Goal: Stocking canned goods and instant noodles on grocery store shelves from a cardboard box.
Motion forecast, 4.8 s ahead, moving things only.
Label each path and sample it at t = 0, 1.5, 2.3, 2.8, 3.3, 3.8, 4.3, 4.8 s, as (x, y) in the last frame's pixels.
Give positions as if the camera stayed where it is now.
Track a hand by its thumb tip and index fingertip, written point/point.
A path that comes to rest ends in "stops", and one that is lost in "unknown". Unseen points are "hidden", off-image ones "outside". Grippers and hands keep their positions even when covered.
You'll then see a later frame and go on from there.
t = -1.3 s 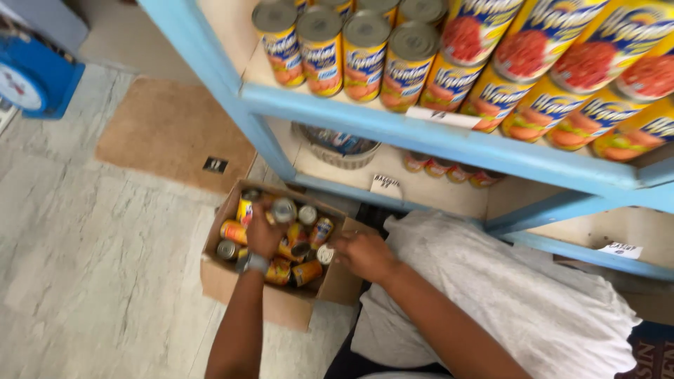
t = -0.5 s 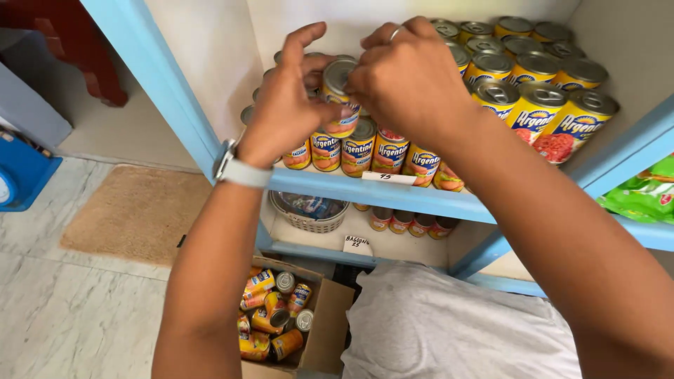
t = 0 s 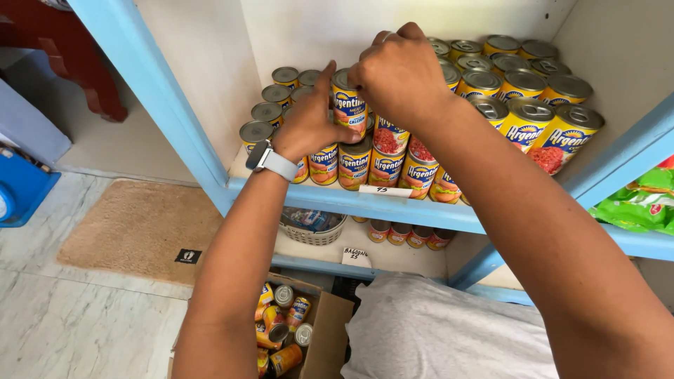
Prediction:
yellow Argentina meat loaf can: (349, 104) (367, 100) (366, 98) (365, 83) stops
yellow Argentina corned beef can: (276, 326) (276, 326) (276, 326) (276, 326) (282, 329) (286, 330) (293, 326) (302, 300)
left hand: (356, 137)/(328, 60) (364, 139)/(360, 88) (364, 137)/(364, 103) (343, 139)/(335, 84) (285, 326)/(281, 305) (285, 322)/(279, 328) (291, 343)/(296, 332) (313, 325)/(305, 295)
right hand: (367, 92)/(362, 88) (385, 81)/(390, 82) (390, 84)/(388, 84) (365, 121)/(362, 116) (298, 335)/(289, 325) (319, 343)/(310, 337) (302, 338)/(297, 301) (318, 318)/(299, 280)

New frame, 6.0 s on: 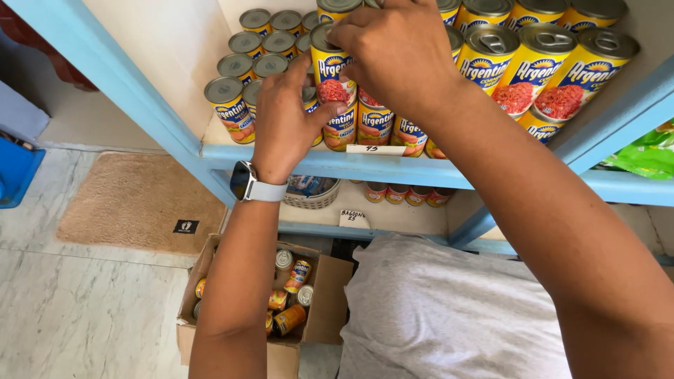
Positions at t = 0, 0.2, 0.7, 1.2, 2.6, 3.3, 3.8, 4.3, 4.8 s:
yellow Argentina corned beef can: (334, 68) (336, 68) (339, 66) (339, 68) (343, 70) (358, 103) stops
yellow Argentina can with silver lid: (269, 323) (269, 323) (269, 323) (269, 323) (269, 323) (269, 323) (269, 323) (274, 320) (287, 256)
left hand: (342, 111)/(313, 54) (343, 110)/(314, 52) (344, 117)/(317, 51) (344, 119)/(318, 52) (348, 120)/(322, 55) (304, 186)/(281, 132) (261, 327)/(255, 312) (272, 335)/(261, 307) (297, 288)/(264, 248)
right hand: (355, 71)/(343, 43) (354, 72)/(345, 43) (390, 70)/(396, 49) (406, 58)/(402, 51) (386, 67)/(377, 51) (303, 197)/(292, 177) (314, 317)/(305, 304) (311, 317)/(304, 305) (287, 271)/(284, 225)

